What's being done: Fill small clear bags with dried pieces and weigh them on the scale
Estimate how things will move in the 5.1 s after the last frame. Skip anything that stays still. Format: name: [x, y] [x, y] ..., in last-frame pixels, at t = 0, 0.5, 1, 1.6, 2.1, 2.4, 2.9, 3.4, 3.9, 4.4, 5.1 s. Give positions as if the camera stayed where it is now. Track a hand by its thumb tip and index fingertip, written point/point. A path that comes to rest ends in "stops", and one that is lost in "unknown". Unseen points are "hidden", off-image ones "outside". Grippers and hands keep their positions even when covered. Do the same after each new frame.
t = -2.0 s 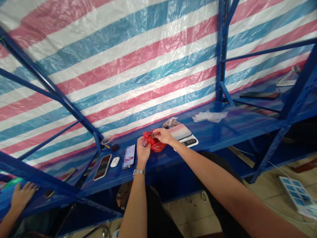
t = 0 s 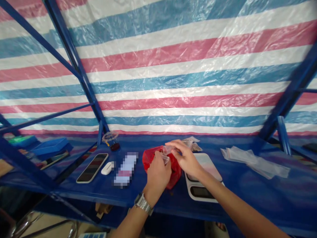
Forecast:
small clear zip bag: [165, 159] [157, 162] [154, 160] [153, 163] [158, 164] [158, 162] [158, 162] [158, 162] [156, 162] [153, 159] [157, 161]
small clear scoop cup: [167, 150] [168, 159] [169, 158] [173, 154] [173, 159] [169, 161] [168, 152] [162, 154] [170, 156] [170, 158] [159, 155]
left hand: [169, 158]/[164, 157] [160, 164]/[158, 163] [158, 157]/[157, 157] [155, 164]/[155, 162] [157, 162]/[160, 160] [161, 160]/[161, 161] [158, 160]/[160, 158] [160, 159]/[159, 157] [158, 161]/[159, 161] [159, 159]/[157, 159] [157, 159]/[157, 154]
right hand: [173, 149]/[165, 144] [176, 161]/[165, 156] [178, 161]/[166, 156] [181, 157]/[171, 152] [180, 162]/[169, 159] [174, 163]/[165, 160] [172, 154]/[165, 149] [170, 156]/[159, 151] [175, 158]/[167, 153] [173, 161]/[165, 154] [166, 158]/[155, 153]

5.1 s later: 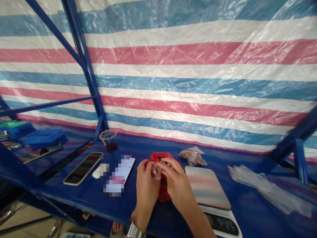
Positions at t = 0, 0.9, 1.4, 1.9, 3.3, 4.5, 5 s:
small clear zip bag: [156, 173] [152, 171] [159, 164] [168, 164] [156, 164] [155, 166] [145, 162]
small clear scoop cup: [160, 167] [166, 171] hidden hidden [169, 168] [170, 164] [169, 161]
left hand: [156, 170]/[157, 164] [154, 165]/[152, 158] [156, 169]/[152, 152] [168, 174]/[164, 158] [158, 172]/[159, 154] [160, 168]/[158, 156] [152, 158]/[150, 154]
right hand: [167, 172]/[155, 164] [162, 171]/[157, 162] [167, 164]/[166, 168] [178, 159]/[177, 154] [173, 173]/[167, 164] [171, 166]/[171, 161] [170, 162]/[170, 157]

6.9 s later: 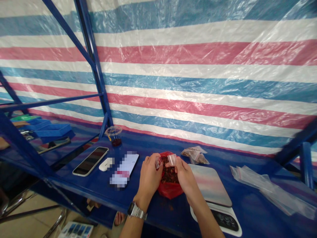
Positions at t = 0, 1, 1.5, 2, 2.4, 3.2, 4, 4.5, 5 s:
small clear zip bag: [158, 163] [160, 163] [160, 163] [160, 163] [160, 164] [158, 165] [159, 165] [156, 161] [170, 160]
small clear scoop cup: [172, 160] [176, 159] [175, 157] [184, 156] [185, 155] [168, 165] [162, 161] [164, 164] hidden
left hand: [159, 163]/[161, 158] [165, 165]/[163, 158] [164, 164]/[163, 158] [164, 163]/[163, 159] [164, 162]/[163, 158] [159, 165]/[161, 163] [161, 165]/[164, 159] [156, 161]/[156, 152] [178, 164]/[176, 156]
right hand: [177, 155]/[169, 166] [180, 152]/[172, 165] [179, 152]/[172, 162] [182, 155]/[177, 154] [183, 154]/[177, 153] [171, 168]/[166, 162] [168, 162]/[159, 160] [163, 164]/[159, 160] [179, 154]/[179, 147]

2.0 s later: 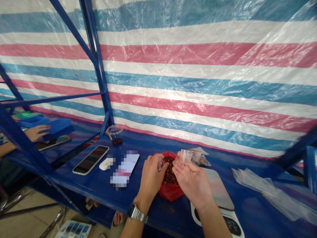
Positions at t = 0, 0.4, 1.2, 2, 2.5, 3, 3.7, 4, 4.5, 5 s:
small clear zip bag: [161, 164] [161, 164] [159, 165] [160, 165] [157, 161] [172, 161] [185, 173] [189, 176] [187, 179] [207, 181]
small clear scoop cup: [186, 157] [187, 156] [169, 165] [163, 161] [166, 164] hidden hidden hidden hidden hidden
left hand: [165, 164]/[165, 159] [165, 163]/[165, 159] [160, 165]/[162, 164] [162, 166]/[165, 159] [158, 162]/[157, 152] [180, 165]/[178, 157] [188, 165]/[189, 163] [190, 166]/[188, 166] [190, 169]/[187, 171] [180, 178]/[184, 174]
right hand: [184, 156]/[180, 155] [185, 155]/[179, 154] [173, 169]/[167, 162] [170, 163]/[161, 161] [165, 165]/[161, 161] [181, 154]/[181, 148] [192, 161]/[193, 153] [193, 163]/[193, 156] [187, 167]/[187, 157] [212, 166]/[211, 160]

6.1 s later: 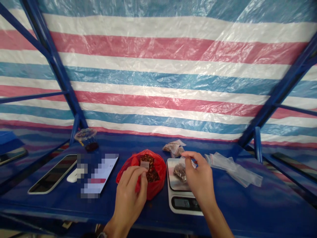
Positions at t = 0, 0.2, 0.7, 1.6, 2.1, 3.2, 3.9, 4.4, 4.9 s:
small clear zip bag: [180, 172] [180, 172] [180, 172] [173, 167] [158, 174] [153, 168] [123, 161] [137, 172] [134, 173]
small clear scoop cup: [145, 165] [145, 165] [145, 165] [145, 165] [145, 165] hidden [143, 167] [152, 169] [150, 177]
left hand: [142, 174]/[147, 172] [139, 173]/[144, 171] [163, 190]/[170, 192] [163, 181]/[169, 184] [160, 167]/[160, 171] [137, 159]/[142, 163] [129, 156]/[131, 157] [134, 177]/[136, 176] [139, 175]/[138, 174]
right hand: [188, 156]/[181, 155] [190, 158]/[184, 156] [188, 160]/[187, 158] [178, 160]/[176, 161] [160, 171]/[157, 170] [154, 171]/[150, 161] [144, 174]/[140, 162] [161, 174]/[148, 168] [157, 183]/[143, 177]

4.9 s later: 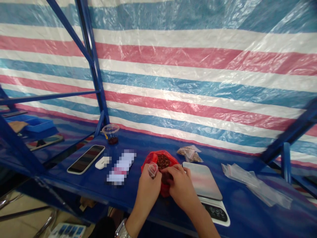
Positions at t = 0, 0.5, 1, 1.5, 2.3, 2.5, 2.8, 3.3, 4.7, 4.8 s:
small clear zip bag: [153, 170] [151, 174] [151, 171] [155, 171] [157, 173] [156, 173] [158, 172] [151, 167] [174, 173] [174, 173]
small clear scoop cup: [166, 176] [171, 174] [167, 175] [166, 165] [162, 167] [161, 168] [162, 168] hidden hidden hidden
left hand: [158, 172]/[157, 171] [156, 177]/[154, 174] [154, 182]/[154, 173] [158, 171]/[160, 170] [159, 171]/[160, 169] [159, 171]/[160, 169] [159, 171]/[161, 169] [152, 163]/[154, 165] [173, 164]/[172, 165] [173, 164]/[172, 166]
right hand: [174, 182]/[160, 175] [182, 180]/[168, 172] [173, 182]/[163, 172] [170, 170]/[164, 161] [170, 170]/[159, 162] [171, 170]/[158, 163] [170, 169]/[159, 163] [166, 169]/[162, 160] [178, 162]/[179, 156] [178, 161]/[180, 157]

